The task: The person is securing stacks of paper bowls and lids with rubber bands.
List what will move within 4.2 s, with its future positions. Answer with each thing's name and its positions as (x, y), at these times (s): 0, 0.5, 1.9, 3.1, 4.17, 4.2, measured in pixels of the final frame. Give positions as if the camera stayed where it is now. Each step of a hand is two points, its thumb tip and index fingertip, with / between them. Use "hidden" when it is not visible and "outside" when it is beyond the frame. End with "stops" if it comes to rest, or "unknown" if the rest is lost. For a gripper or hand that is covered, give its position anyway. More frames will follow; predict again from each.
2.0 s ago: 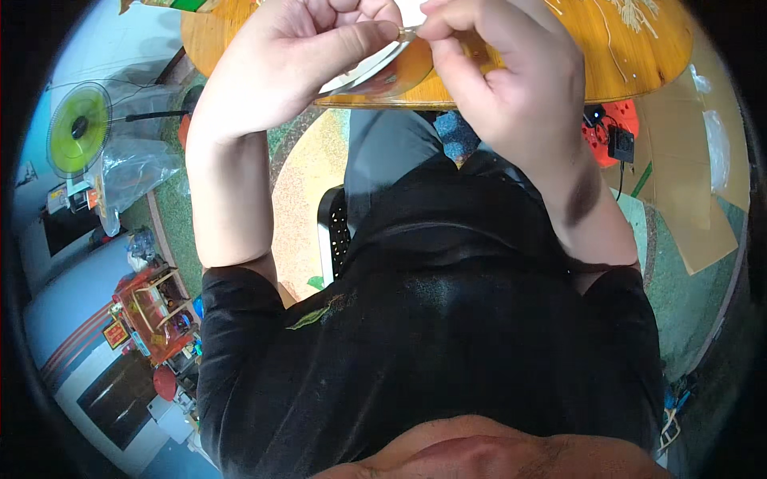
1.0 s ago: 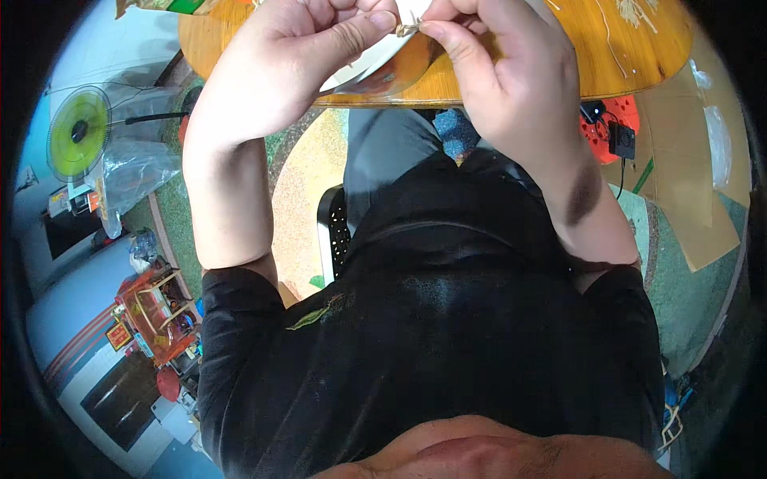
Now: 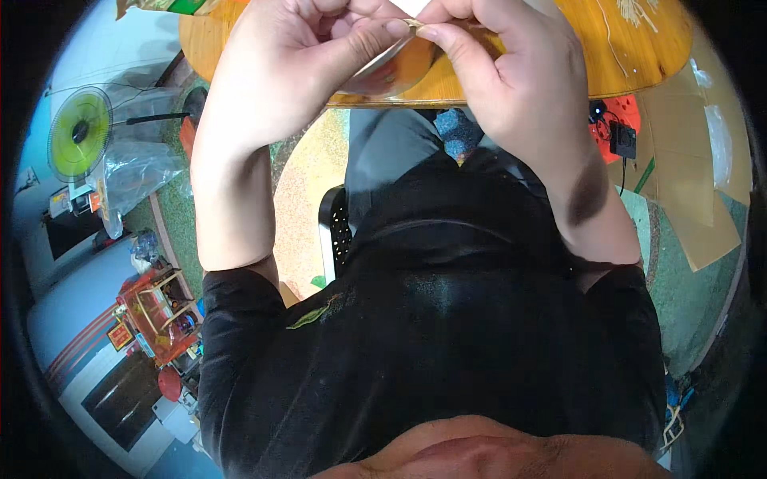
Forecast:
orange paper bucket with white interior: (376, 57) (374, 54) (376, 42) (352, 87) (360, 115) (361, 115)
beige twine string: (411, 24) (409, 30) (404, 40) (386, 44) (389, 104) (394, 109)
left hand: (400, 33)/(397, 33) (392, 24)/(398, 27) (394, 5)/(374, 14) (432, 10)/(408, 5) (419, 40)/outside (431, 52)/(440, 5)
right hand: (438, 26)/(464, 19) (431, 51)/(461, 31) (414, 57)/(409, 47) (418, 45)/(413, 50) (462, 28)/(438, 24) (457, 25)/(434, 21)

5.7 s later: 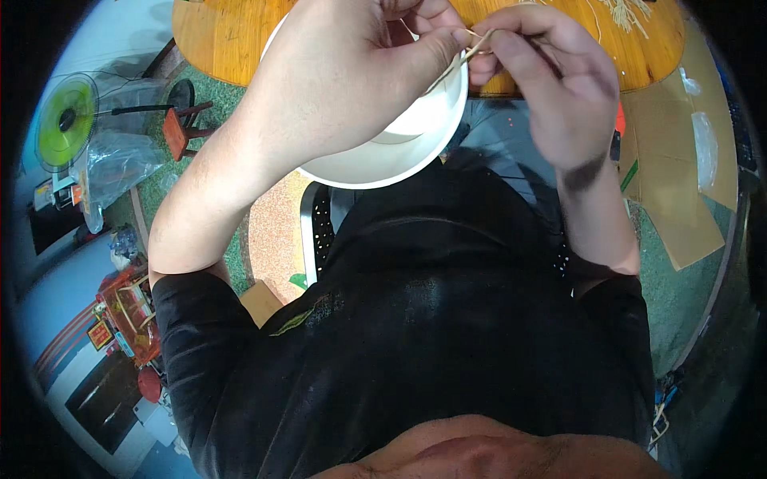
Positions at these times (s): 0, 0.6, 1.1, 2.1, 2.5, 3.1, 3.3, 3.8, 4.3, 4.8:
orange paper bucket with white interior: (374, 105) (377, 108) (381, 103) (378, 45) outside hidden hidden outside outside outside
beige twine string: (461, 57) (470, 35) (466, 53) (480, 79) (444, 25) hidden hidden hidden hidden hidden
left hand: (464, 41)/(455, 49) (465, 48)/(457, 49) (470, 43)/(477, 38) (469, 182)/(470, 73) (428, 70)/outside outside outside outside unknown
right hand: (502, 58)/(486, 32) (478, 43)/(481, 26) (483, 43)/(483, 28) (518, 75)/(506, 57) (571, 158)/(580, 22) unknown

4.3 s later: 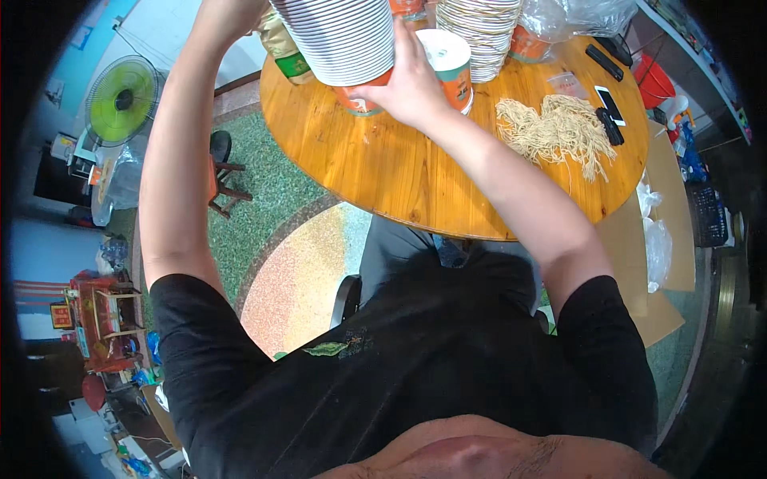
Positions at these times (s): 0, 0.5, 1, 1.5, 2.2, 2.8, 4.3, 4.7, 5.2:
orange paper bucket with white interior: hidden hidden outside (446, 141) (441, 140) (441, 140) (441, 140) (452, 153) (455, 153)
beige twine string: hidden hidden hidden hidden (506, 189) (496, 202) (486, 206) (489, 165) (484, 162)
right hand: (356, 89)/(404, 17) (340, 64)/(384, 9) (420, 184)/(436, 159) (533, 182)/(535, 174) (518, 188)/(524, 186) (504, 205)/(508, 197) (493, 211)/(495, 213) (497, 171)/(495, 171) (489, 168)/(488, 173)

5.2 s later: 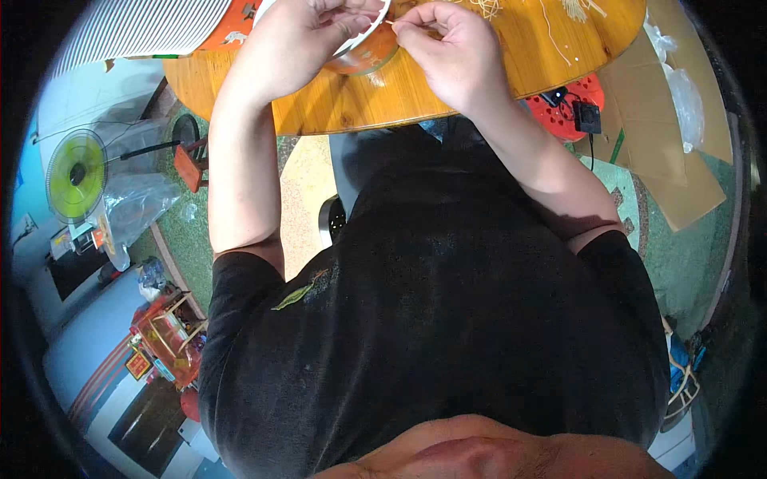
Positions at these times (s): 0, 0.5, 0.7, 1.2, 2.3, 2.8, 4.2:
orange paper bucket with white interior: (348, 30) (349, 32) (340, 36) (276, 25) (346, 37) (342, 33) (334, 31)
beige twine string: (391, 23) (386, 22) (382, 27) (394, 43) (382, 26) hidden (394, 53)
left hand: (371, 17)/(382, 13) (376, 23)/(388, 10) (367, 29)/(377, 21) (383, 53)/(390, 29) (357, 26)/(362, 14) (364, 30)/(372, 26) (364, 50)/(373, 36)
right hand: (401, 28)/(404, 34) (395, 29)/(401, 35) (390, 30)/(396, 35) (408, 49)/(404, 48) (397, 30)/(399, 36) (392, 27)/(393, 35) (424, 39)/(427, 36)

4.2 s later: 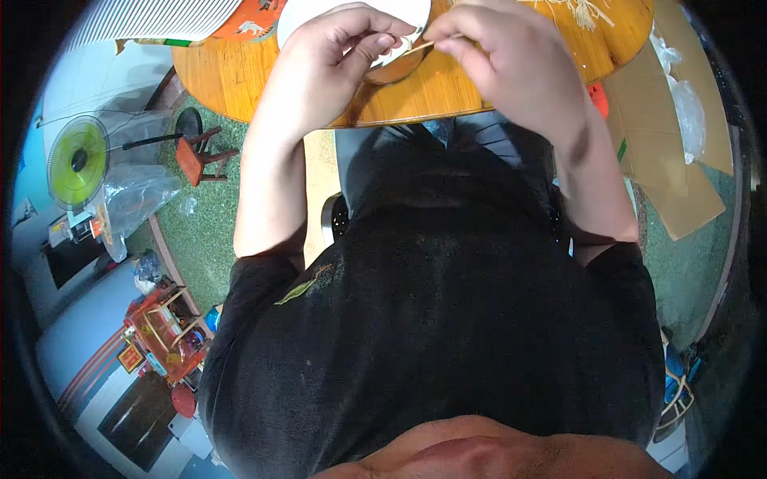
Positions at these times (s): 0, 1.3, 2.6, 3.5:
orange paper bucket with white interior: (356, 22) (366, 34) (355, 29) (341, 30)
beige twine string: (417, 47) (406, 31) (409, 32) (396, 33)
left hand: (387, 42)/(396, 29) (401, 30)/(400, 29) (394, 44)/(397, 33) (380, 76)/(385, 65)
right hand: (448, 35)/(451, 33) (415, 45)/(420, 38) (415, 29)/(411, 29) (411, 10)/(418, 7)

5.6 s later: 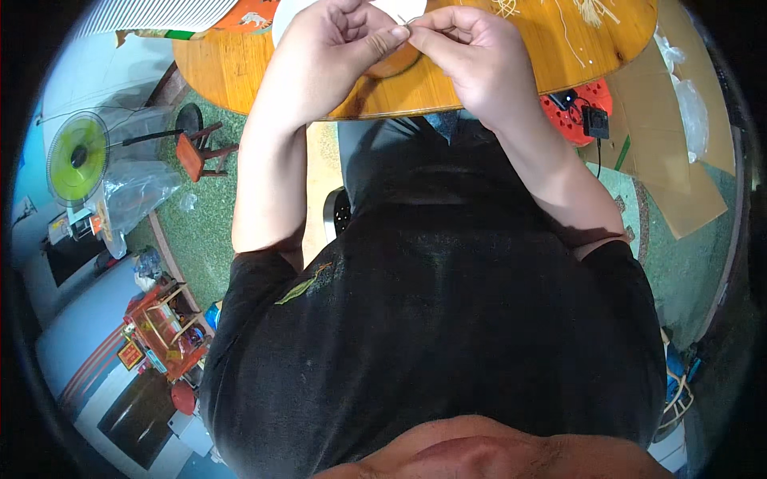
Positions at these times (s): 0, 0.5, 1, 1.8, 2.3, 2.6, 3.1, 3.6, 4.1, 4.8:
orange paper bucket with white interior: (360, 22) (366, 25) (365, 29) (362, 27) (358, 25) (353, 12) (358, 8) (392, 9) (363, 26) (351, 18)
beige twine string: (406, 22) (414, 16) (408, 28) (428, 11) (450, 27) (427, 67) (470, 47) (512, 65) (526, 43) (499, 37)
left hand: (399, 23)/(407, 10) (404, 22)/(411, 23) (402, 38)/(410, 27) (395, 15)/(405, 14) (393, 19)/(405, 21) (377, 20)/(374, 21) (377, 44)/(376, 37) (390, 86)/(404, 59) (296, 77)/(318, 76) (474, 132)/(487, 113)
right hand: (419, 32)/(417, 36) (427, 23)/(414, 29) (425, 25)/(414, 34) (427, 21)/(443, 17) (430, 26)/(441, 26) (431, 71)/(441, 70) (534, 49)/(529, 44) (555, 74)/(549, 51) (619, 39)/(616, 34) outside

